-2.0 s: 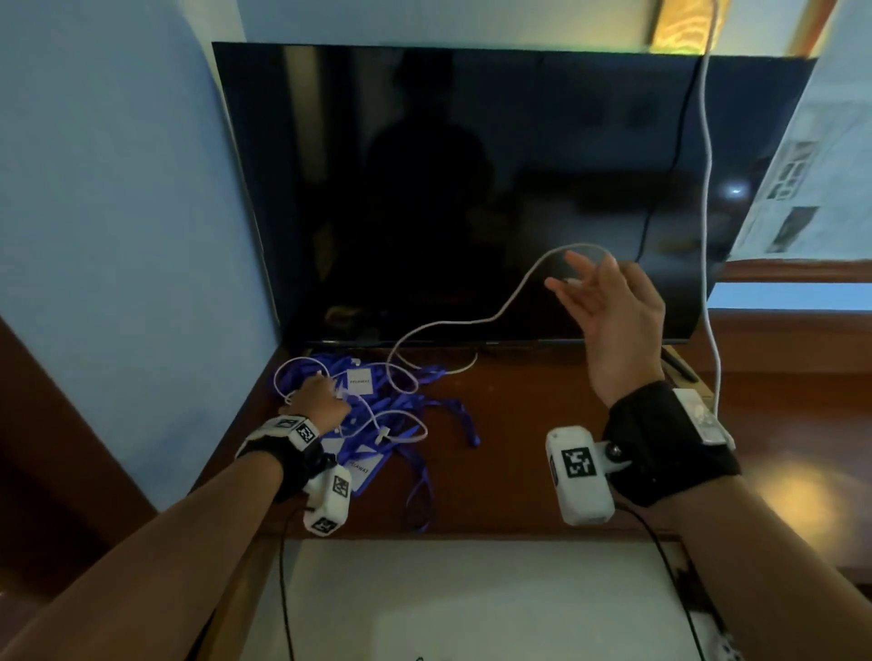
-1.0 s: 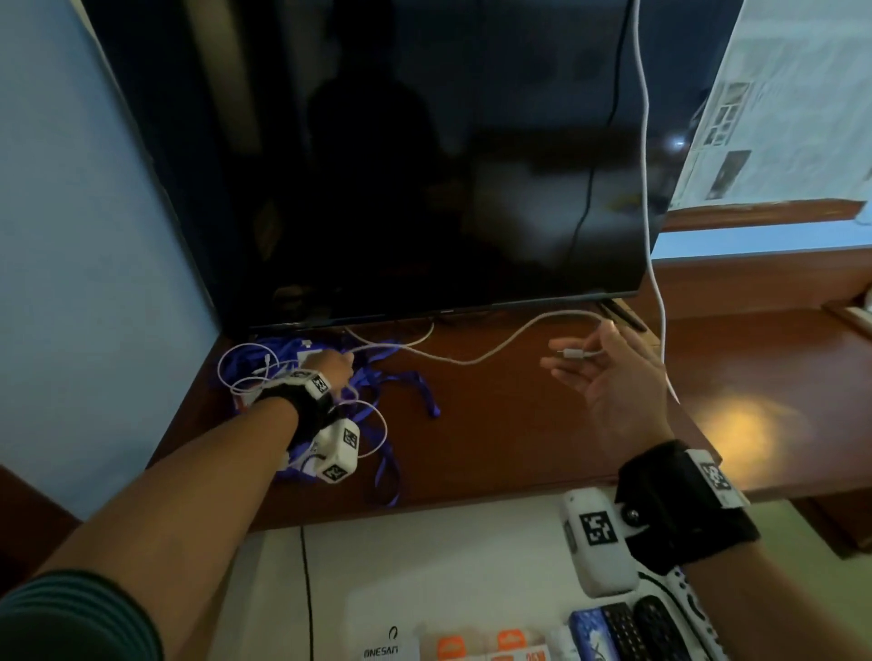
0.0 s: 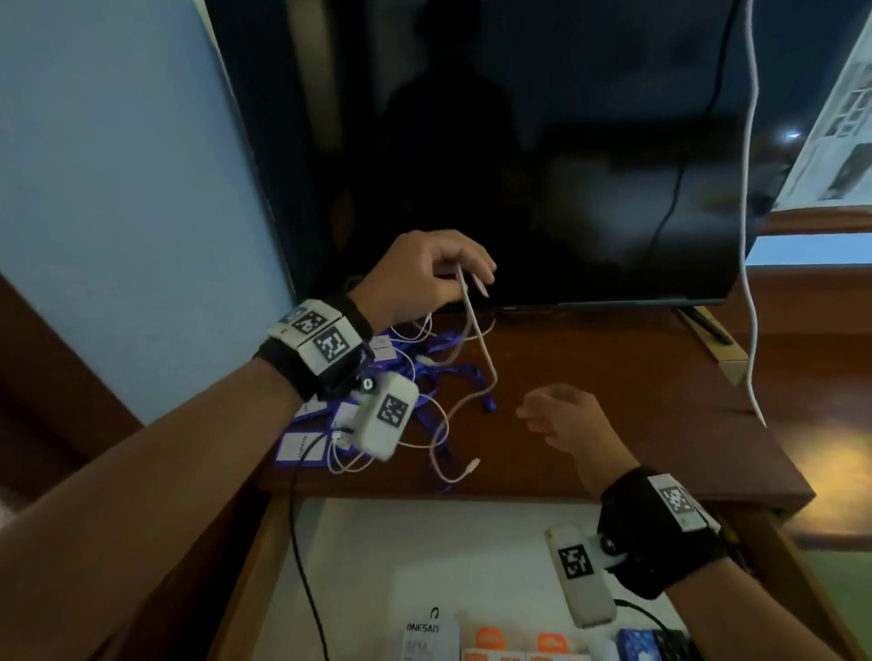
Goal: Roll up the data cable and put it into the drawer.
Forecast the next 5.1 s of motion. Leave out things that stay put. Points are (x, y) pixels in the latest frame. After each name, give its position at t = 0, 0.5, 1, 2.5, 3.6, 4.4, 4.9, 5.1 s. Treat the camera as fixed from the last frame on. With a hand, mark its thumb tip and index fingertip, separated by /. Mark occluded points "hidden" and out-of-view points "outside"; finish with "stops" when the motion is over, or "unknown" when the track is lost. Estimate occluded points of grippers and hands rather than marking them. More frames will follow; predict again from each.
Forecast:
white data cable: (470, 311) (515, 439) (462, 453) (560, 446) (501, 510) (467, 573) (499, 508) (498, 527)
left hand: (461, 286)/(486, 281) (488, 450)/(512, 425) (399, 457)/(414, 441) (390, 458)/(395, 470) (463, 494)/(470, 535) (412, 483)/(442, 509) (458, 502)/(486, 551) (463, 501)/(474, 553)
right hand: (528, 399)/(523, 394) (561, 453)/(551, 456) (634, 524)/(624, 526) (665, 472)/(656, 489) (516, 534)/(533, 548) (512, 541)/(516, 564) (524, 491)/(528, 511) (516, 504)/(526, 515)

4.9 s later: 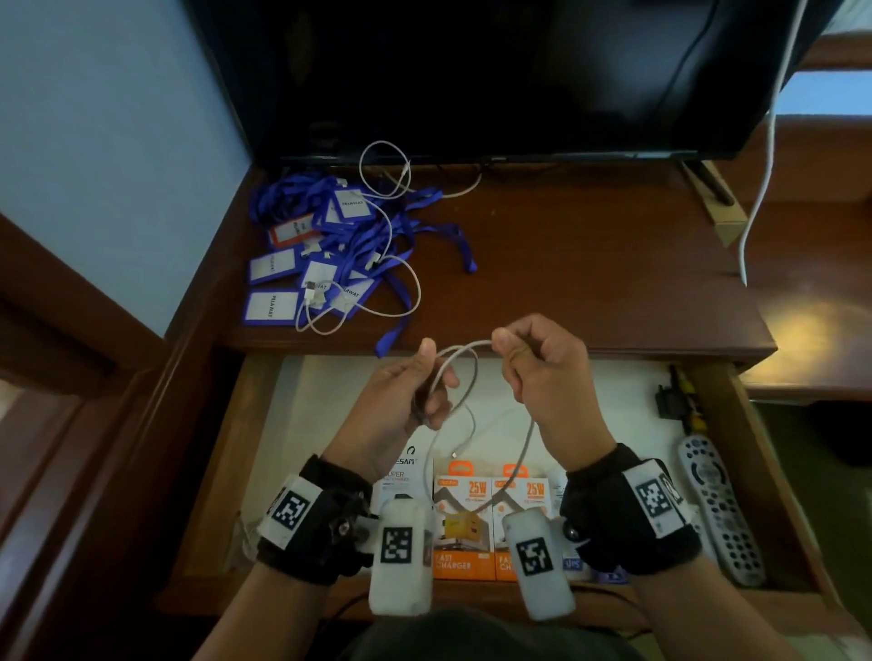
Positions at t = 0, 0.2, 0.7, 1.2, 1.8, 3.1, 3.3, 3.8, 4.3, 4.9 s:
white data cable: (473, 348) (471, 366) (470, 378) (447, 429) (452, 377) (349, 351) (335, 412) (379, 383) (445, 342) (464, 332)
left hand: (429, 342)/(458, 386) (436, 342)/(445, 388) (446, 354)/(437, 396) (436, 346)/(418, 391) (419, 362)/(442, 388) (238, 362)/(245, 385) (281, 357)/(312, 371) (352, 362)/(377, 385) (414, 336)/(427, 370) (435, 310)/(435, 352)
right hand: (500, 332)/(502, 352) (491, 344)/(500, 356) (480, 358)/(467, 379) (443, 378)/(449, 410) (472, 348)/(461, 382) (453, 435)/(466, 445) (402, 489)/(412, 494) (410, 384)/(407, 403) (521, 289)/(505, 317) (475, 334)/(475, 354)

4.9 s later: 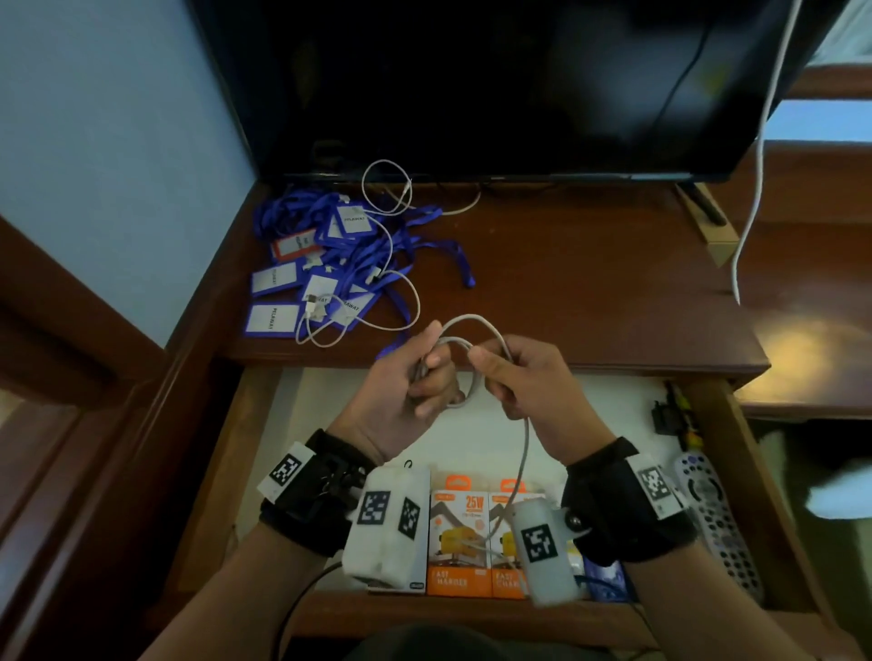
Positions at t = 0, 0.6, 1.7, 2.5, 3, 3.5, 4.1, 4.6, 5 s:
white data cable: (463, 348) (404, 327) (479, 374) (402, 372) (420, 377) (464, 408) (473, 430) (475, 424) (486, 437)
left hand: (435, 326)/(435, 367) (360, 308)/(366, 328) (453, 346)/(477, 380) (367, 343)/(371, 375) (396, 333)/(409, 371) (464, 382)/(467, 419) (473, 390)/(483, 392) (467, 411)/(477, 401) (476, 420)/(492, 408)
right hand: (474, 349)/(473, 369) (511, 388)/(528, 399) (519, 348)/(513, 385) (537, 421)/(548, 428) (452, 464)/(457, 480) (478, 398)/(488, 410) (481, 402)/(494, 432) (502, 407)/(509, 411) (512, 413)/(510, 409)

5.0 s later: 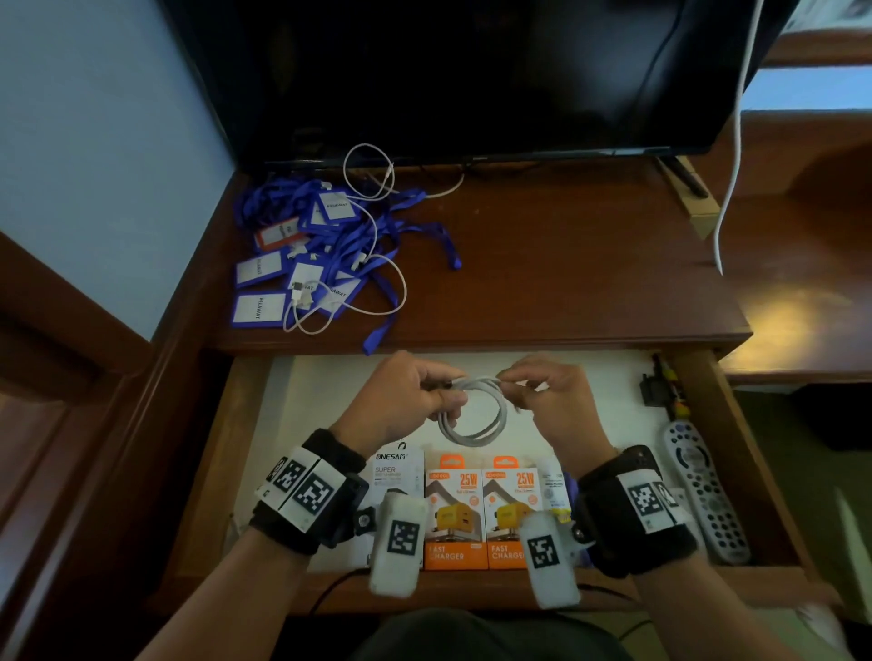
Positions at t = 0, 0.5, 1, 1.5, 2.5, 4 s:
white data cable: (473, 410) (469, 375) (469, 380) (446, 358) (448, 365) (474, 378)
left hand: (463, 394)/(478, 380) (454, 367)/(464, 348) (453, 369)/(456, 351) (430, 355)/(426, 333) (437, 360)/(428, 344) (457, 376)/(470, 369)
right hand: (498, 386)/(496, 382) (482, 365)/(472, 376) (477, 371)/(478, 357) (492, 379)/(496, 384) (481, 400)/(482, 406) (490, 390)/(489, 391)

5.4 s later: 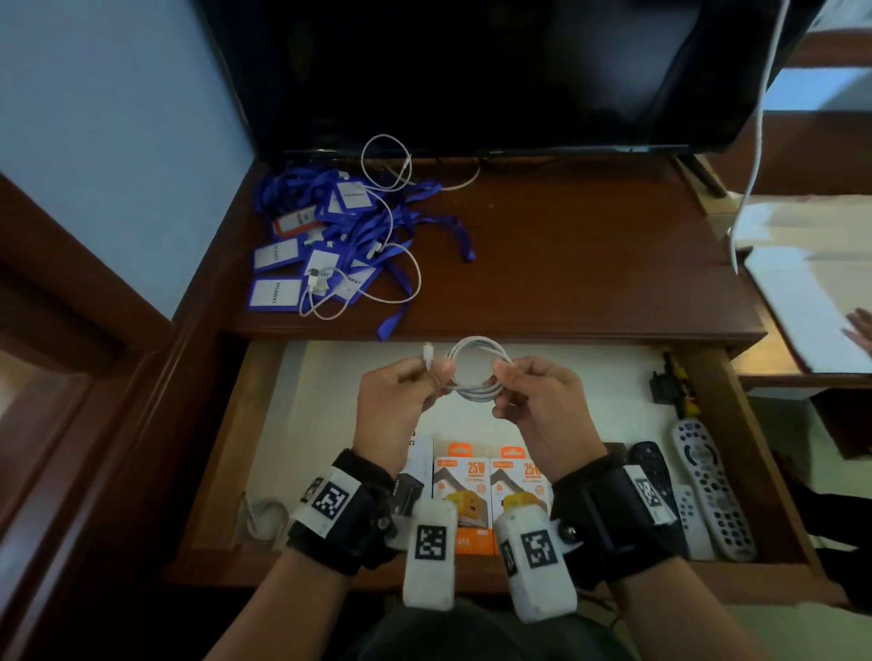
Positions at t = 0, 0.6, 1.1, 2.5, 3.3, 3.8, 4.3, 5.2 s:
white data cable: (476, 368) (442, 370) (398, 363) (247, 460) hidden hidden (302, 456) (302, 456)
white data cable with USB plug: (390, 233) (390, 233) (390, 233) (358, 238) (420, 249) (454, 291) (474, 278) (471, 265)
left hand: (450, 359)/(453, 369) (464, 370)/(467, 378) (414, 363)/(420, 358) (270, 462)/(274, 458) (299, 455)/(294, 436) (449, 341)/(451, 265) (397, 238)/(385, 247) (383, 57)/(389, 49)
right hand: (496, 366)/(495, 374) (468, 369)/(470, 382) (439, 371)/(449, 382) (313, 302)/(327, 278) (448, 291)/(463, 324) (481, 329)/(545, 346) (579, 329)/(623, 364) (625, 376)/(616, 367)

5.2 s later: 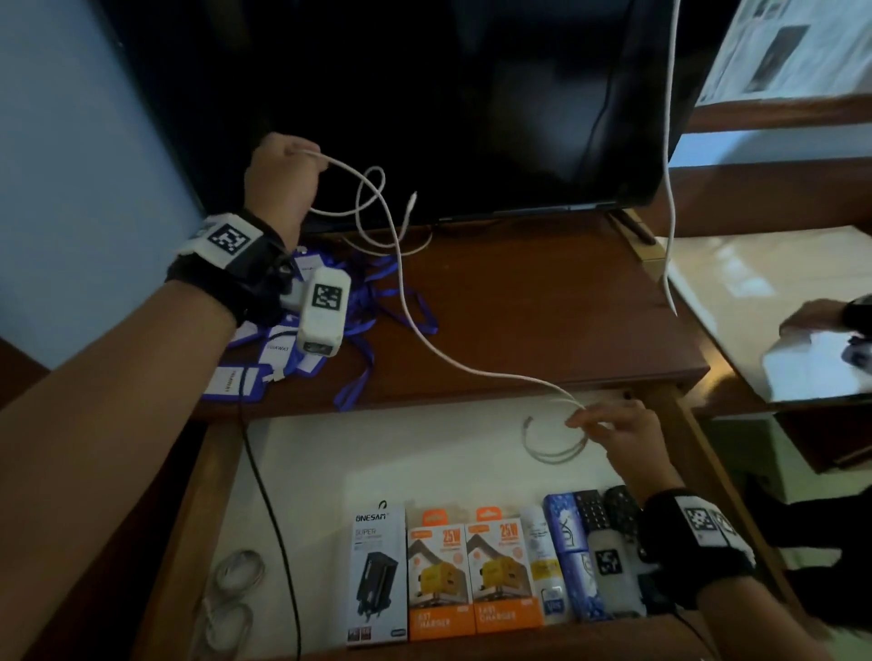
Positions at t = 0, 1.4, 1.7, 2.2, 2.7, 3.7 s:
white data cable with USB plug: (422, 334) (481, 327) (504, 356) (477, 419) (507, 398) (443, 396)
left hand: (321, 159)/(325, 153) (454, 330)/(448, 334) (419, 386)/(417, 403) (471, 405)/(480, 417) (403, 426)/(407, 441) (375, 393)/(400, 409)
right hand: (581, 428)/(570, 422) (508, 341)/(519, 365) (570, 362)/(582, 377) (468, 430)/(450, 387) (536, 404)/(553, 400) (437, 428)/(447, 417)

